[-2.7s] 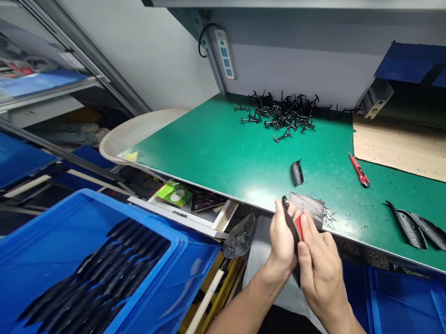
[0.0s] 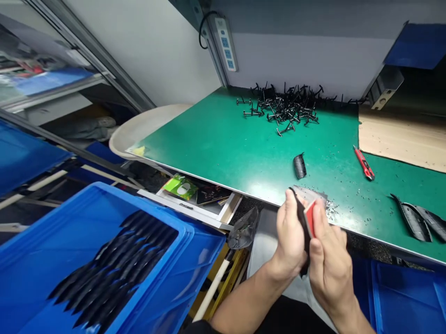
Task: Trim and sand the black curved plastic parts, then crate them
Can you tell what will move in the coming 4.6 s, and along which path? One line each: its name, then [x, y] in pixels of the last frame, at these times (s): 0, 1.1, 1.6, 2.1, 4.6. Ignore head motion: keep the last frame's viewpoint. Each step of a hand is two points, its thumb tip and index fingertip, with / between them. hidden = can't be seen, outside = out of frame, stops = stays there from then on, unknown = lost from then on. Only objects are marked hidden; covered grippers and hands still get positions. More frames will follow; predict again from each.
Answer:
red sanding pad: [309, 218] [310, 210] [309, 203] [336, 209] [314, 224]
black curved plastic part: [302, 225] [307, 225] [306, 225] [304, 225] [298, 209]
right hand: [316, 236]/[323, 206] [315, 240]/[317, 208] [314, 241]/[317, 208] [349, 224]/[343, 201] [320, 239]/[322, 211]

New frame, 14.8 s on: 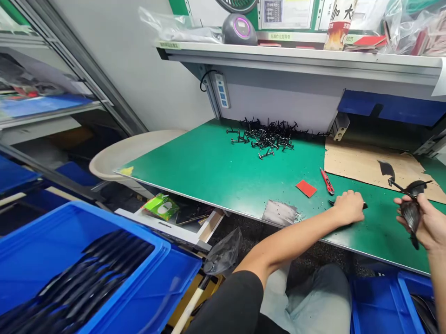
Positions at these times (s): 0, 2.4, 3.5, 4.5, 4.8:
red utility knife: [327, 182] [327, 182] [320, 173] [284, 256] [294, 250]
black curved plastic part: [415, 188] [296, 201] [271, 193] [262, 253] [261, 245]
black curved plastic part: [387, 169] [268, 185] stops
black curved plastic part: [411, 217] hidden [359, 215] stops
black plastic runner: [400, 187] [297, 183] hidden hidden hidden
left hand: [365, 213]/[360, 201] [292, 202]/[293, 194] [269, 189]/[262, 192] [250, 239]/[242, 242] [250, 227]/[242, 233]
right hand: [409, 189]/[401, 199] [294, 182]/[308, 195] [315, 173]/[320, 173] [260, 261]/[287, 257] [269, 246]/[298, 256]

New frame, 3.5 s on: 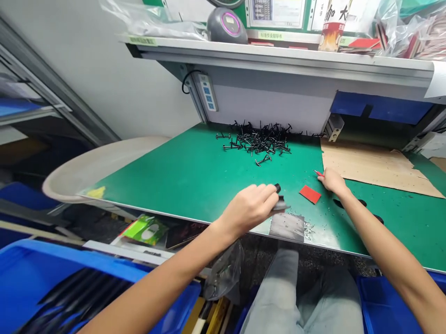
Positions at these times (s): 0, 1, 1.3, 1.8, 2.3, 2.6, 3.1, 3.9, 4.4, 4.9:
red utility knife: [321, 175] [301, 273] [311, 266] [343, 238] [344, 236] [339, 242] [328, 269] [359, 237] [381, 221] [405, 241]
black curved plastic part: [279, 204] [278, 276] [275, 266] [225, 190] stops
black curved plastic part: [276, 188] [276, 188] [276, 188] [276, 188] [281, 192] [298, 233] [311, 257] [310, 212] [294, 197] [281, 191]
black curved plastic part: [376, 219] [376, 219] [376, 219] [376, 219] [376, 219] [376, 219] [376, 219] [376, 219] [365, 214] [358, 226]
left hand: [281, 203]/[271, 206] [267, 265]/[257, 268] [265, 249]/[256, 256] [218, 184]/[224, 192] [284, 201]/[277, 197] [290, 230]/[281, 237] [299, 249]/[289, 255] [310, 223]/[314, 224] [290, 204]/[293, 207] [322, 227]/[321, 203]
right hand: [317, 176]/[321, 176] [282, 291]/[306, 276] [290, 269]/[319, 275] [327, 236]/[340, 247] [336, 239]/[336, 245] [325, 243]/[337, 249] [315, 281]/[334, 272] [338, 224]/[331, 223] [360, 214]/[360, 216] [375, 229]/[381, 241]

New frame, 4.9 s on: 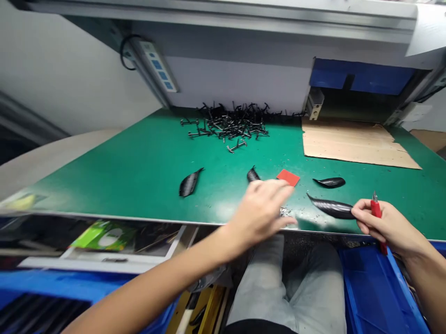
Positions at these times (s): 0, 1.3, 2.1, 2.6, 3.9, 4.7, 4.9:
red utility knife: [378, 218] [344, 248] [399, 205] [356, 238] [351, 256] [436, 213] [408, 215]
black curved plastic part: [330, 183] [330, 183] [329, 179] [322, 243] [315, 257] [391, 200] [376, 205]
black curved plastic part: [333, 208] [298, 253] [361, 202] stops
left hand: [293, 215]/[291, 190] [294, 243]/[291, 267] [334, 182]/[326, 187] [335, 245]/[321, 251] [316, 246]/[310, 267] [220, 171]/[214, 172] [188, 156]/[183, 165]
right hand: [347, 211]/[355, 221] [313, 256]/[339, 265] [384, 202]/[383, 203] [339, 259]/[357, 246] [319, 262]/[331, 266] [401, 205]/[407, 212] [390, 211]/[399, 219]

